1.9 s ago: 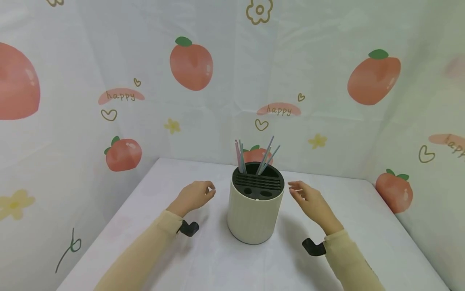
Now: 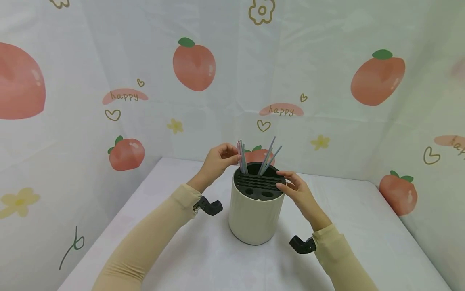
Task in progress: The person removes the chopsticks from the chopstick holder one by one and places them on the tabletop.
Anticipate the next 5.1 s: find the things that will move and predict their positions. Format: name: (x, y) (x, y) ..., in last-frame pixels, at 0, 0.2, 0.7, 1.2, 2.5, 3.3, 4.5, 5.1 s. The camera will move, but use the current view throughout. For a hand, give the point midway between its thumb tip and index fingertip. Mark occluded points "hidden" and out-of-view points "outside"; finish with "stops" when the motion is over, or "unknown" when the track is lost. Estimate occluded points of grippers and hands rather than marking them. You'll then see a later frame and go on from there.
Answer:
pink chopstick: (240, 158) (241, 158) (235, 140) (206, 123) (205, 222) stops
left hand: (237, 157) (237, 155) (230, 124) (193, 97) (209, 197) (209, 194) (233, 148) (234, 146)

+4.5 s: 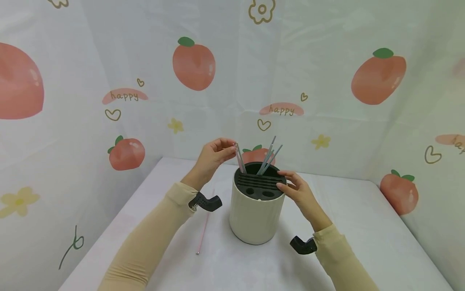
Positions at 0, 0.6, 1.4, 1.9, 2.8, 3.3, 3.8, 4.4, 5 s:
purple chopstick: (241, 158) (241, 158) (202, 112) (193, 185) (196, 223) stops
left hand: (233, 147) (234, 146) (178, 77) (192, 149) (204, 194) (205, 197) (205, 196) (219, 158) (234, 158)

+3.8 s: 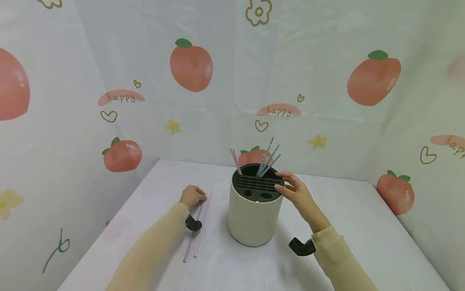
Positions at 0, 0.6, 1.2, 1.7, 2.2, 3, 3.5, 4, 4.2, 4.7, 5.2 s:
green chopstick: (235, 161) (235, 161) (235, 161) (236, 160) (230, 141) (187, 174) (183, 219) (183, 225) stops
left hand: (202, 198) (217, 160) (232, 160) (234, 162) (221, 127) (186, 141) (189, 189) (190, 201) (191, 203) (191, 205) (193, 200)

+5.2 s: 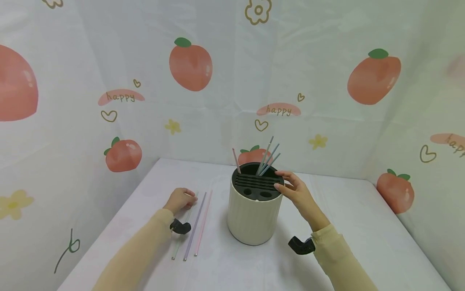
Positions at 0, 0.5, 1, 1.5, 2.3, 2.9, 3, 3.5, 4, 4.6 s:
pink chopstick: (236, 161) (236, 161) (236, 161) (237, 161) (196, 130) (173, 201) (172, 208) (173, 221) (176, 225) (178, 224)
left hand: (193, 199) (213, 163) (231, 158) (237, 162) (184, 103) (178, 171) (178, 178) (182, 196) (185, 201) (186, 203)

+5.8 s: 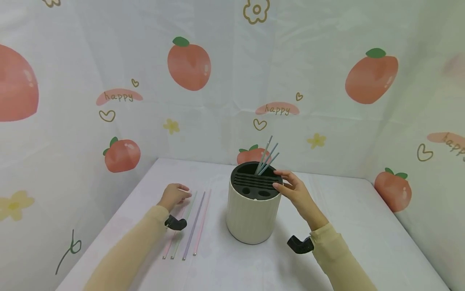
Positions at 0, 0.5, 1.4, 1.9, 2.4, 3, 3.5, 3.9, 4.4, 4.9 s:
green chopstick: (264, 157) (264, 157) (264, 158) (251, 139) (195, 130) (170, 200) (168, 220) (169, 223) stops
left hand: (187, 193) (225, 149) (264, 158) (249, 122) (189, 99) (175, 171) (175, 196) (176, 201) stops

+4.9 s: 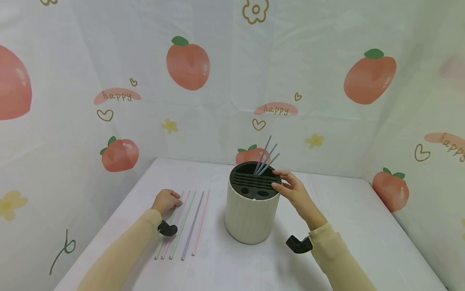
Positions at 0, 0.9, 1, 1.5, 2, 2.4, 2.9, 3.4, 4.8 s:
purple chopstick: (262, 154) (262, 154) (262, 154) (262, 154) (263, 154) (261, 153) (233, 119) (182, 144) (160, 222)
left hand: (177, 203) (224, 146) (234, 143) (261, 144) (264, 152) (261, 149) (225, 98) (178, 118) (167, 202)

